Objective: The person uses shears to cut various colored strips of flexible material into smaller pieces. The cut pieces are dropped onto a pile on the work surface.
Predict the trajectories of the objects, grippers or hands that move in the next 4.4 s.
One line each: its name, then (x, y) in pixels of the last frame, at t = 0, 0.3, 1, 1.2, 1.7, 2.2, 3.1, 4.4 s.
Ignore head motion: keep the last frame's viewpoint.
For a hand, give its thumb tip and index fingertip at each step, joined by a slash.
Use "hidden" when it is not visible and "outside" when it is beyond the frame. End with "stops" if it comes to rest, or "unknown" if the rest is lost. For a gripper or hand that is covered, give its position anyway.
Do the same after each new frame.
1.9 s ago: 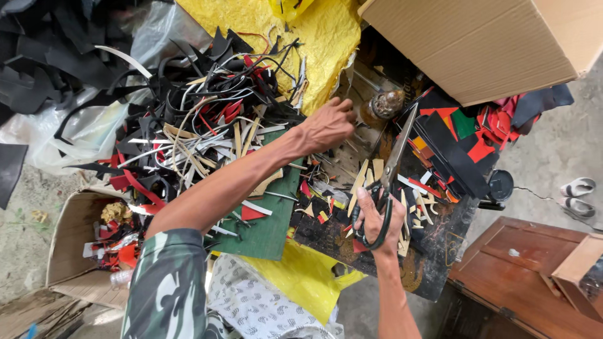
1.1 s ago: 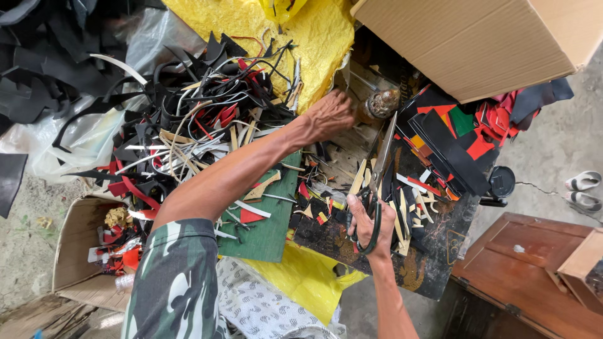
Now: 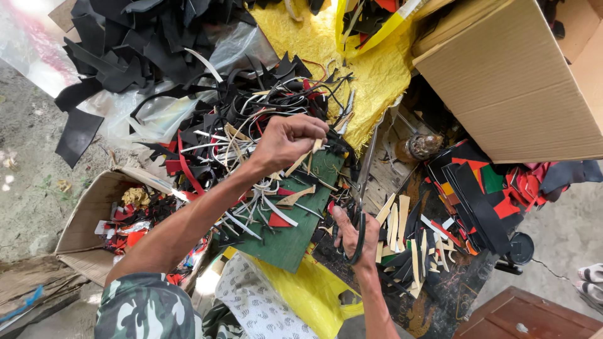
large black-handled shears: (358, 196) (354, 198) (348, 200) (348, 201) (341, 203) stops
tan pointed strip: (305, 156) (326, 150) (334, 150) (333, 151) (342, 158) (340, 159) (334, 153) (338, 159)
left hand: (319, 141)/(326, 134) (324, 152)/(327, 133) (333, 152)/(333, 148) (332, 145)/(332, 146) (339, 152)/(339, 154) (337, 153)/(340, 153) (333, 146)/(333, 149) (337, 152)/(338, 155)
right hand: (336, 210)/(337, 218) (331, 212)/(333, 220) (324, 218)/(326, 225) (323, 219)/(326, 225) (317, 226)/(321, 224) (316, 226)/(322, 228) (316, 231)/(321, 233) (326, 229)/(326, 238)

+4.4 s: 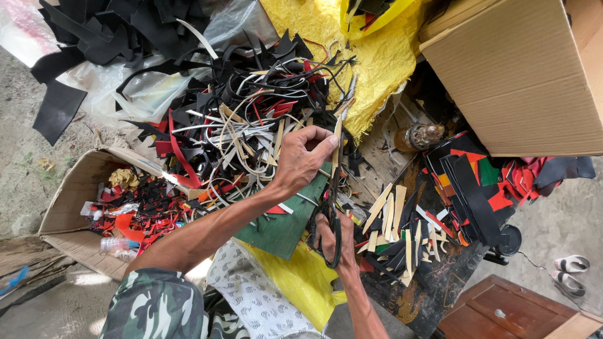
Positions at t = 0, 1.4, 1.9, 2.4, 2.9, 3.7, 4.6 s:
large black-handled shears: (333, 194) (337, 199) (436, 211) (380, 200) (332, 199) (330, 197) (377, 168)
tan pointed strip: (336, 147) (340, 164) hidden hidden hidden hidden hidden
tan tapered strip: hidden (293, 143) (293, 143) (308, 141) (323, 139) (336, 150) (343, 159)
left hand: (335, 139)/(336, 142) (339, 158)/(335, 164) (369, 201)/(373, 189) (295, 151)/(292, 144) (318, 142)/(320, 138) (331, 152)/(333, 156) (339, 168)/(344, 154)
right hand: (321, 217)/(320, 225) (321, 215)/(323, 227) (399, 216)/(390, 227) (354, 214)/(353, 230) (311, 224)/(312, 222) (313, 218)/(314, 222) (352, 182)/(345, 189)

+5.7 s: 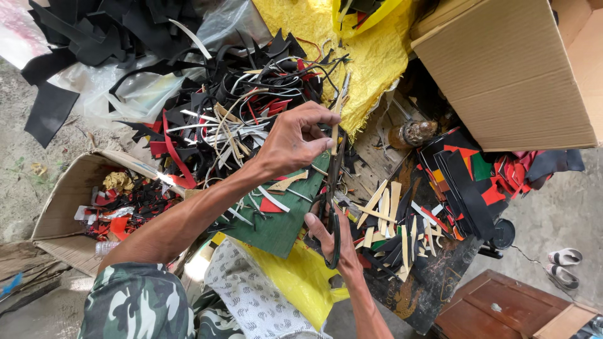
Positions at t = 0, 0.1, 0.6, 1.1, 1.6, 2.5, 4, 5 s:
tan tapered strip: (335, 127) (335, 127) (334, 129) (334, 130) (334, 131) (336, 136) (335, 149) (333, 154)
left hand: (330, 143)/(338, 122) (330, 143)/(338, 122) (327, 144)/(336, 125) (330, 144)/(336, 126) (329, 144)/(336, 127) (332, 148)/(338, 131) (330, 150)/(328, 148) (332, 146)/(332, 153)
right hand: (308, 216)/(314, 219) (310, 216)/(315, 221) (318, 219)/(318, 223) (320, 220)/(319, 227) (318, 221)/(318, 226) (320, 222)/(319, 231) (320, 224)/(319, 227) (315, 223)/(317, 225)

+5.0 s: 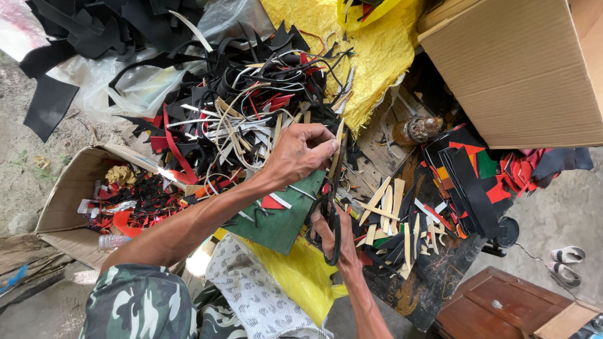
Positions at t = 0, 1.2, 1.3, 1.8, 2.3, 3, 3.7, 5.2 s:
large black-handled shears: (332, 194) (332, 196) (332, 196) (385, 174) (423, 202) (355, 184) (339, 200) (446, 218)
tan tapered strip: (336, 151) (337, 151) (336, 152) (343, 199) hidden hidden hidden hidden
tan narrow strip: hidden hidden hidden (306, 131) (306, 131) (313, 124) (313, 107) (403, 241)
left hand: (336, 142)/(335, 149) (335, 146)/(335, 152) (335, 146)/(333, 154) (343, 200)/(338, 204) (297, 131)/(284, 130) (314, 110)/(314, 112) (312, 97)/(308, 98) (342, 160)/(331, 162)
right hand: (317, 220)/(319, 222) (319, 214)/(320, 228) (319, 213)/(319, 230) (356, 190)/(351, 194) (403, 217)/(408, 222) (332, 199)/(332, 201) (319, 228)/(312, 222) (424, 229)/(433, 246)

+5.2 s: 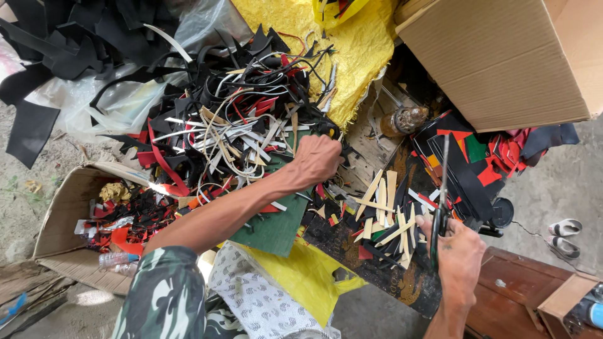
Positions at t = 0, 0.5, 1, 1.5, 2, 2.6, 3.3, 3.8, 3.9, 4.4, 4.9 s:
large black-handled shears: (441, 204) (375, 174) (340, 190) (343, 191) (383, 165) (401, 197) (336, 169) (322, 189) (337, 191) (380, 174) (406, 181)
short tan strip: hidden (327, 137) (315, 125) (318, 148) (344, 193) hidden hidden hidden hidden hidden hidden
white tapered strip: hidden hidden hidden hidden hidden (275, 120) (296, 135) (299, 127) (309, 141) (345, 182) (377, 202)
left hand: (334, 156)/(324, 159) (323, 139)/(324, 144) (303, 130)/(306, 126) (311, 149)/(312, 147) (330, 202)/(333, 202) (267, 127)/(264, 128) (296, 129)/(294, 124) (296, 123)/(292, 123) (306, 143)/(303, 141) (337, 192)/(336, 189) (322, 136)/(324, 133)
right hand: (420, 218)/(431, 233) (350, 193)/(349, 194) (320, 212)/(322, 209) (329, 203)/(330, 219) (353, 186)/(354, 190) (383, 211)/(391, 214) (317, 187)/(313, 191) (308, 211)/(303, 208) (318, 203)/(318, 208) (349, 192)/(344, 191) (386, 200)/(386, 205)

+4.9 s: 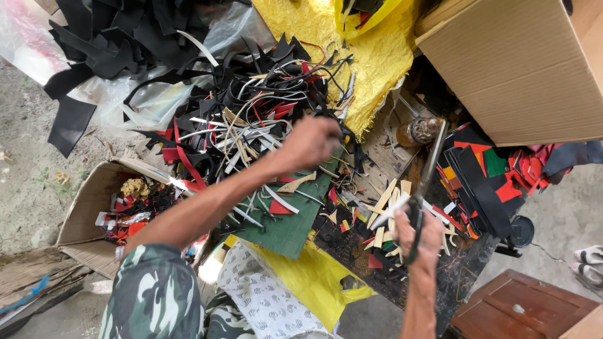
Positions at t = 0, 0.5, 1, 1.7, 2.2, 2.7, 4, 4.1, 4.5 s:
large black-handled shears: (420, 193) (440, 224) (393, 216) (366, 155) (411, 192) (445, 230) (400, 161) (386, 161) (385, 151)
white tapered strip: (389, 212) (405, 231) (405, 231) (405, 231) (405, 231) (405, 231) hidden hidden hidden
white narrow strip: hidden hidden (317, 145) (336, 157) (388, 192) (411, 239) hidden hidden hidden
tan slender strip: hidden hidden (327, 113) (328, 123) (321, 133) (317, 127) (337, 132) (335, 130) (348, 139)
left hand: (337, 143)/(339, 140) (305, 108)/(301, 108) (318, 119)/(320, 126) (338, 140)/(337, 143) (322, 103)/(324, 105) (316, 135)/(315, 130) (331, 153)/(331, 150) (332, 146)/(332, 145) (344, 154)/(339, 142)
right hand: (399, 211)/(398, 216) (425, 239)/(431, 240) (380, 235)/(383, 236) (337, 172)/(335, 172) (395, 210)/(396, 212) (417, 238)/(422, 238) (364, 175)/(362, 177) (353, 178)/(350, 176) (352, 171)/(348, 169)

